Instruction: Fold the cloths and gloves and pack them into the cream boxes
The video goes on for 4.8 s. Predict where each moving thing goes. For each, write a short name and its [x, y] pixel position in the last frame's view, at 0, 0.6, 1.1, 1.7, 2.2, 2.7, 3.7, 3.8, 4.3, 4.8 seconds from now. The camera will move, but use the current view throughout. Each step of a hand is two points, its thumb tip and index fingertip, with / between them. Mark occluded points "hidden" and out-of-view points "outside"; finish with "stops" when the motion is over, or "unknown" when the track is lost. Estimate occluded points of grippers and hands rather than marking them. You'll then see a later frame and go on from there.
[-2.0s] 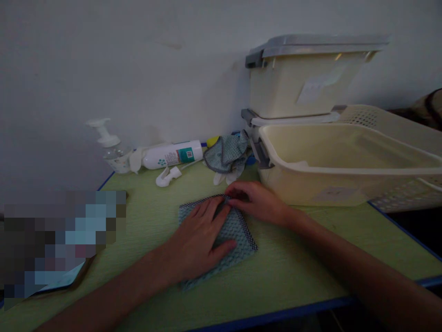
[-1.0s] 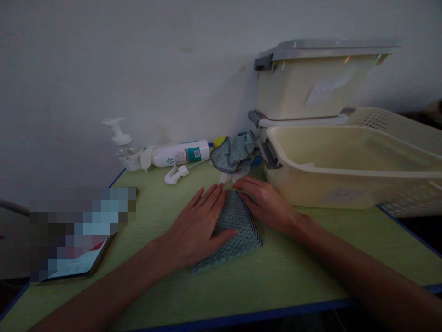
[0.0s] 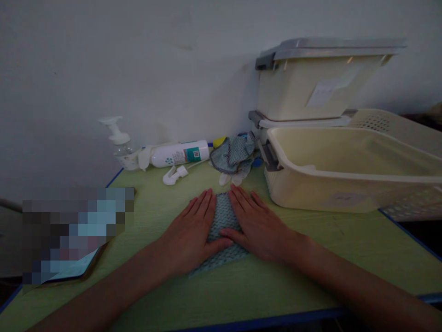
right hand: [218, 230]/[228, 193] [220, 218]/[229, 187] [227, 240]/[220, 199] [232, 255]/[226, 206] [226, 266]/[217, 212] [229, 259]/[223, 220] [232, 254]/[225, 240] [237, 247]/[239, 243] [236, 237]/[230, 228] [230, 245]/[216, 213]

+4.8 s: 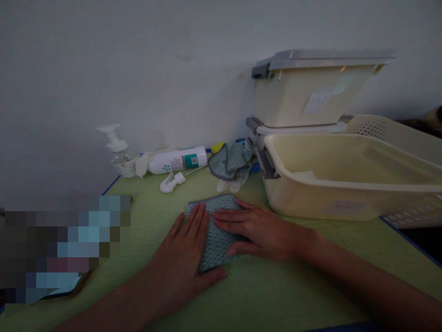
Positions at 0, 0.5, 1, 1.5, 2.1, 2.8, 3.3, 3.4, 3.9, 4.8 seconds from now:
left hand: [223, 269]/[210, 214] [223, 269]/[215, 218] [215, 259]/[222, 231] [211, 257]/[224, 230] [191, 247]/[214, 240] [210, 240]/[204, 255] [206, 229]/[202, 238] [206, 227]/[203, 234] [205, 221]/[203, 227] [203, 219]/[206, 216]
right hand: [227, 257]/[212, 222] [239, 253]/[230, 232] [247, 251]/[223, 235] [244, 234]/[227, 230] [248, 236]/[229, 235] [241, 242]/[244, 246] [235, 216]/[241, 218] [235, 214]/[240, 216] [230, 214]/[232, 214] [229, 212]/[229, 209]

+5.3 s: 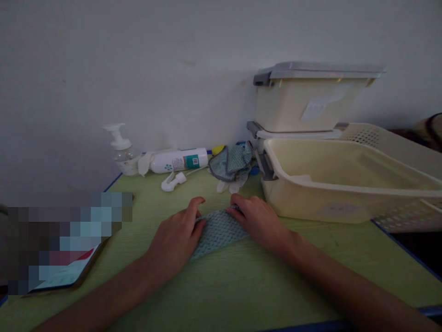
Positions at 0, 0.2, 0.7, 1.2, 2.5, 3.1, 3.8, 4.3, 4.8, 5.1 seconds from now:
left hand: [200, 218]/[204, 204] [199, 218]/[205, 206] [197, 222]/[206, 218] [197, 221]/[208, 222] [221, 255]/[216, 215] [215, 245]/[212, 205] [221, 259]/[216, 207] [223, 282]/[224, 223] [223, 264]/[217, 212] [223, 265]/[216, 216]
right hand: [229, 209]/[233, 209] [229, 209]/[232, 210] [229, 211]/[234, 206] [230, 209]/[232, 211] [221, 236]/[217, 208] [218, 242]/[212, 208] [219, 244]/[212, 208] [221, 252]/[222, 207] [217, 247]/[219, 205] [217, 246]/[219, 206]

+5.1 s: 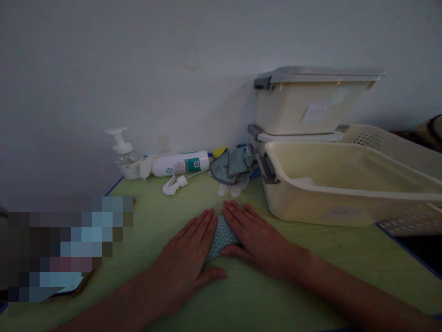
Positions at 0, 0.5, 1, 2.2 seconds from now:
blue-gray textured cleaning cloth: [220, 237] [220, 237] [219, 235] [221, 220]
left hand: [226, 270]/[218, 220] [222, 267]/[216, 219] [216, 245]/[214, 219] [206, 221]/[197, 192]
right hand: [220, 251]/[221, 210] [222, 246]/[224, 209] [223, 245]/[223, 210] [230, 233]/[227, 199]

